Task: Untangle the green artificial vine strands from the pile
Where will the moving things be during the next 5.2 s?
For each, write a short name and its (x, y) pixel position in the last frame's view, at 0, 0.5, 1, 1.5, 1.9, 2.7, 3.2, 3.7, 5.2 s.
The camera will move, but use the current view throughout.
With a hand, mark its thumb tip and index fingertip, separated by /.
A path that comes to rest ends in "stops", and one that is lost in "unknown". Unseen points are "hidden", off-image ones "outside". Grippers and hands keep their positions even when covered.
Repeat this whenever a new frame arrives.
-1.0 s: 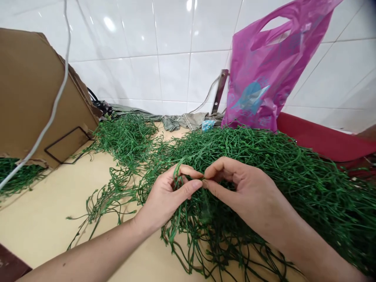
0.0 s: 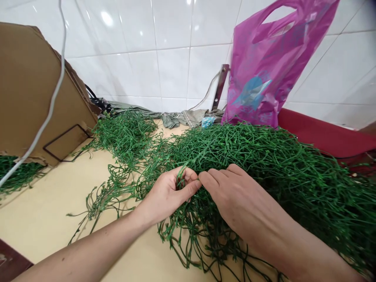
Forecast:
green artificial vine sprig: (183, 194) (184, 193) (194, 189) (198, 193) (198, 191) (193, 187) (194, 183) (205, 184) (199, 178)
left hand: (206, 181)/(196, 188) (203, 181)/(204, 171) (205, 181)/(209, 193) (210, 187)/(203, 184) (210, 185)/(201, 186) (201, 173)/(198, 174) (203, 183)/(197, 174) (207, 183)/(200, 176) (200, 173)/(196, 186)
right hand: (215, 187)/(202, 191) (232, 167)/(230, 182) (207, 177)/(202, 186) (207, 165)/(206, 172) (203, 176)/(202, 180) (213, 163)/(210, 179) (202, 174)/(203, 182) (215, 177)/(217, 180) (217, 170)/(203, 176)

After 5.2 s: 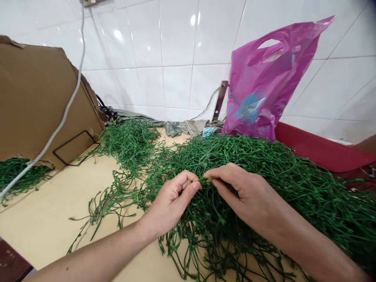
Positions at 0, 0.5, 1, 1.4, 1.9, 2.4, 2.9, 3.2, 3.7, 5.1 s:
green artificial vine sprig: (199, 186) (189, 184) (191, 192) (185, 214) (183, 191) (191, 193) (176, 206) (177, 209) (188, 192) (198, 199)
left hand: (199, 182)/(195, 193) (199, 180)/(194, 188) (197, 194)/(194, 191) (199, 210)/(183, 202) (193, 176)/(187, 178) (199, 179)/(197, 187) (193, 176)/(191, 181) (194, 181)/(194, 187) (189, 172)/(186, 171) (207, 193)/(200, 192)
right hand: (215, 179)/(202, 184) (207, 187)/(196, 188) (215, 197)/(206, 207) (202, 202)/(209, 224) (227, 174)/(219, 173) (199, 188)/(200, 198) (193, 196)/(186, 214) (201, 221)/(219, 251) (221, 181)/(215, 177) (206, 194)/(203, 193)

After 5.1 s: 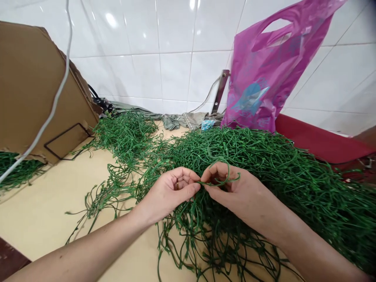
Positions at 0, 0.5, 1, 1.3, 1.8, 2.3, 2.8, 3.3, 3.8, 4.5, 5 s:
green artificial vine sprig: (197, 192) (201, 194) (185, 184) (196, 188) (198, 193) (185, 203) (183, 184) (194, 186) (197, 184) (195, 185) (200, 184)
left hand: (207, 186)/(199, 185) (204, 182)/(192, 193) (192, 169)/(189, 183) (199, 177)/(194, 191) (200, 186)/(189, 200) (200, 189)/(186, 211) (192, 170)/(194, 182) (199, 181)/(195, 177) (203, 184)/(194, 182) (200, 187)/(186, 186) (202, 185)/(192, 185)
right hand: (205, 187)/(202, 186) (206, 183)/(204, 197) (228, 161)/(221, 161) (206, 176)/(204, 179) (210, 188)/(205, 200) (205, 187)/(221, 220) (242, 168)/(236, 168) (203, 186)/(202, 195) (202, 184)/(202, 192) (203, 184)/(202, 189) (205, 186)/(200, 186)

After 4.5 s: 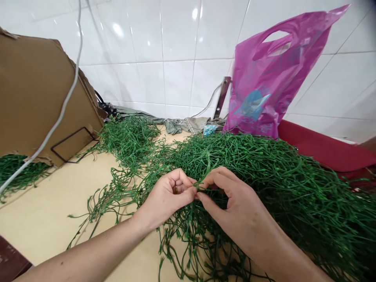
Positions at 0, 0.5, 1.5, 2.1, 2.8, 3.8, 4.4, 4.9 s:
green artificial vine sprig: (197, 191) (203, 190) (202, 190) (194, 202) (190, 177) (180, 188) (187, 180) (190, 185)
left hand: (202, 193)/(188, 192) (205, 192)/(194, 191) (207, 193)/(198, 191) (201, 189)/(197, 189) (195, 173)/(191, 175) (192, 173)/(208, 173) (199, 182)/(203, 184) (192, 173)/(193, 183)
right hand: (206, 190)/(204, 196) (207, 192)/(202, 192) (209, 193)/(207, 210) (214, 191)/(225, 214) (276, 151)/(275, 159) (197, 191)/(190, 190) (200, 183)/(203, 195) (211, 196)/(212, 199)

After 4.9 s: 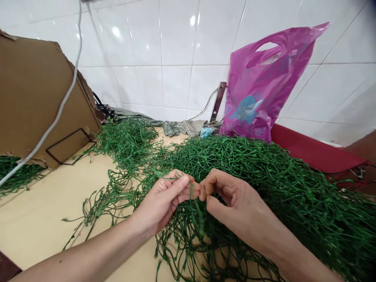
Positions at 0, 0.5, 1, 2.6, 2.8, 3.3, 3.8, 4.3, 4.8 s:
green artificial vine sprig: (187, 186) (177, 182) (182, 183) hidden hidden hidden hidden hidden hidden
loose bunch of green vine strands: (103, 202) (103, 202) (103, 202) (103, 202) (103, 202) (103, 202) (103, 202) (178, 102) (247, 95)
left hand: (189, 175)/(190, 184) (192, 181)/(194, 182) (185, 169)/(178, 192) unknown
right hand: (207, 197)/(208, 200) (193, 186)/(188, 187) (193, 209)/(203, 237) (303, 223)/(270, 215) (317, 237)/(277, 211) (326, 197)/(293, 203) unknown

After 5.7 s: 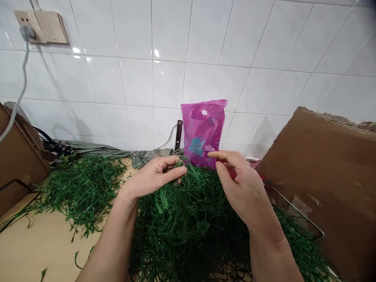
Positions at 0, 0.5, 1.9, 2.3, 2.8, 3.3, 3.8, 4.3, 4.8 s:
loose bunch of green vine strands: (176, 192) (178, 190) (168, 187) (181, 188) (184, 186) (182, 185) (179, 188) (183, 181) (184, 186)
left hand: (187, 169)/(181, 179) (193, 176)/(188, 173) (184, 167)/(181, 163) (188, 170)/(189, 172) (191, 162)/(188, 157) (187, 168)/(192, 169) (189, 169)/(187, 175) (190, 157)/(186, 166) (195, 164)/(190, 174)
right hand: (217, 161)/(207, 156) (198, 165)/(195, 164) (183, 201)/(180, 205) (195, 169)/(191, 163) (203, 163)/(200, 171) (199, 166)/(192, 162) (221, 162)/(221, 164) (201, 161)/(196, 157) (198, 164)/(191, 164)

